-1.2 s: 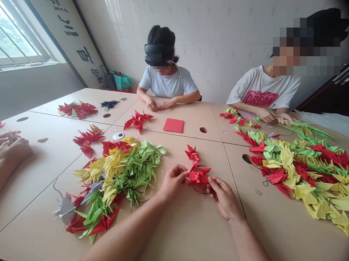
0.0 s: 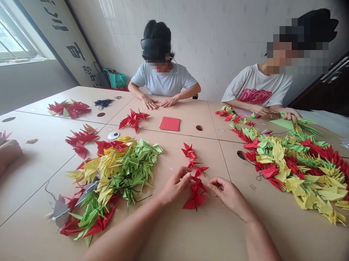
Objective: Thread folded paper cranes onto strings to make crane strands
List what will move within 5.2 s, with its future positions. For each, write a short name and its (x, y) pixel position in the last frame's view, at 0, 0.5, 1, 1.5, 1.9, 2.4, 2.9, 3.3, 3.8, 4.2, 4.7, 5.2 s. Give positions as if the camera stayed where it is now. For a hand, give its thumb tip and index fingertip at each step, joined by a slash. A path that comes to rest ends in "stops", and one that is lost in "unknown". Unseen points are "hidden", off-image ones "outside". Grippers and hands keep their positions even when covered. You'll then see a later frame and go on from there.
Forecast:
string of red paper cranes: (195, 178) (190, 179) (190, 173) (185, 177) (190, 179) (192, 178) (191, 177) (191, 178) (192, 180) (197, 177) (193, 185) (193, 189)
left hand: (191, 174)/(193, 174) (186, 169)/(188, 168) (181, 194)/(191, 186) (171, 211)/(174, 185) (161, 194)/(167, 179) (162, 188)/(163, 176) (162, 187)/(163, 175) (165, 190)/(165, 176) (167, 195)/(171, 180) (169, 198)/(172, 183) (179, 220)/(187, 205) (179, 221)/(187, 205)
right hand: (207, 186)/(208, 190) (203, 179)/(202, 179) (193, 157)/(191, 150) (205, 162)/(201, 162) (223, 177)/(221, 174) (225, 177)/(224, 169) (231, 176)/(227, 166) (222, 176)/(219, 171) (214, 178)/(214, 171) (208, 182)/(209, 175) (191, 170)/(190, 173) (189, 169)/(189, 175)

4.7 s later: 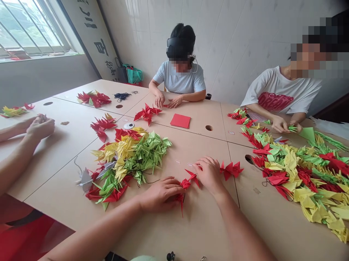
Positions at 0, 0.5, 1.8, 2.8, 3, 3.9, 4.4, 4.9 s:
string of red paper cranes: (196, 178) (196, 181) (193, 188) (194, 189) (194, 189) (194, 190) (195, 188) (201, 185)
right hand: (196, 164)/(195, 167) (194, 164)/(193, 169) (187, 172)/(192, 179) (190, 170)/(193, 177) (191, 170)/(192, 176) (189, 170)/(192, 175) (188, 170)/(192, 172) (189, 169)/(195, 171)

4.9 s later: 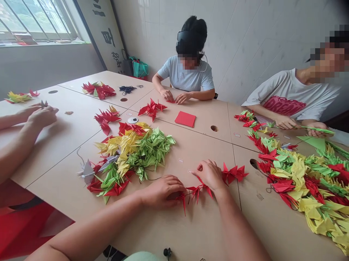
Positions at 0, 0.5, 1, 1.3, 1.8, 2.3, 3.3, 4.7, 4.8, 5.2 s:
string of red paper cranes: (204, 186) (205, 186) (198, 189) (197, 189) (198, 190) (198, 190) (197, 190) (213, 179) (214, 178) (208, 184)
left hand: (181, 204)/(189, 194) (182, 204)/(189, 194) (182, 204)/(187, 195) (181, 204)/(188, 195) (182, 203)/(188, 195) (182, 203)/(188, 195) (181, 203)/(189, 196) (184, 196)/(183, 175) (183, 196)/(183, 175) (190, 197)/(188, 174)
right hand: (192, 169)/(198, 172) (197, 170)/(199, 169) (183, 160)/(184, 163) (181, 160)/(184, 163) (181, 160)/(183, 162) (181, 159)/(183, 165) (180, 167)/(183, 173) (189, 174)/(180, 169) (190, 174)/(182, 171) (219, 180)/(213, 170)

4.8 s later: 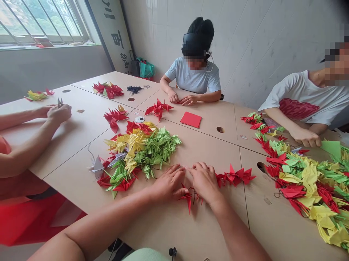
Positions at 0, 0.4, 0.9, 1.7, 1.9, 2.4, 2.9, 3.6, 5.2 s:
string of red paper cranes: (219, 179) (213, 184) (214, 181) (213, 181) (213, 181) (213, 181) (214, 182) (214, 182) (217, 180)
left hand: (188, 195)/(187, 174) (195, 196)/(193, 174) (181, 163)/(181, 160) (170, 147)/(173, 148) (172, 146)/(174, 147) (174, 147)/(174, 146) (174, 145)/(175, 146) (173, 146)/(174, 147) (178, 145)/(177, 141)
right hand: (195, 173)/(187, 171) (225, 181)/(219, 171) (249, 183)/(251, 180) (246, 182)/(247, 179) (246, 183)/(246, 179) (246, 182)/(246, 179) (245, 182)/(245, 179) (244, 182)/(245, 178) (187, 205)/(187, 190)

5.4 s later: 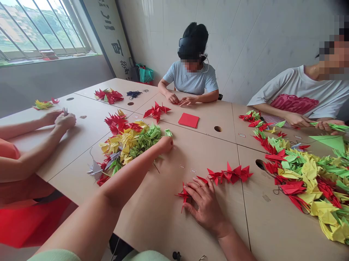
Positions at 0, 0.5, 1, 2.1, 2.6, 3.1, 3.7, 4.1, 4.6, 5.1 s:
left hand: (173, 147)/(172, 146) (172, 147)/(173, 147) (172, 148)/(176, 149) (171, 147)/(174, 150) (171, 147)/(175, 149) (171, 147)/(174, 150) (168, 147)/(174, 149) (187, 158)/(184, 159) (182, 182)/(188, 173) (175, 176)/(180, 166)
right hand: (184, 203)/(183, 187) (184, 202)/(184, 188) (184, 202)/(184, 188) (185, 201)/(185, 188) (185, 201)/(185, 188) (186, 200)/(186, 187) (186, 200)/(186, 187) (193, 192)/(187, 188) (230, 180)/(232, 171) (229, 176)/(230, 169)

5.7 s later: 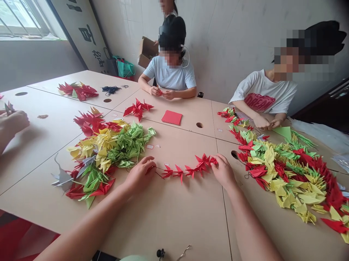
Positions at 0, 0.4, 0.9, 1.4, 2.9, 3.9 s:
string of red paper cranes: (187, 170) (184, 166) (182, 162) (179, 161) (177, 162) (190, 164)
left hand: (155, 167)/(155, 171) (151, 156)/(152, 159) (147, 153)/(148, 156) (150, 154)/(150, 159) (152, 158)/(152, 162) (163, 178)/(166, 182)
right hand: (214, 163)/(211, 156) (219, 166)/(217, 159) (214, 167)/(212, 159) (198, 166)/(196, 161) (170, 171)/(168, 162) (213, 167)/(217, 161)

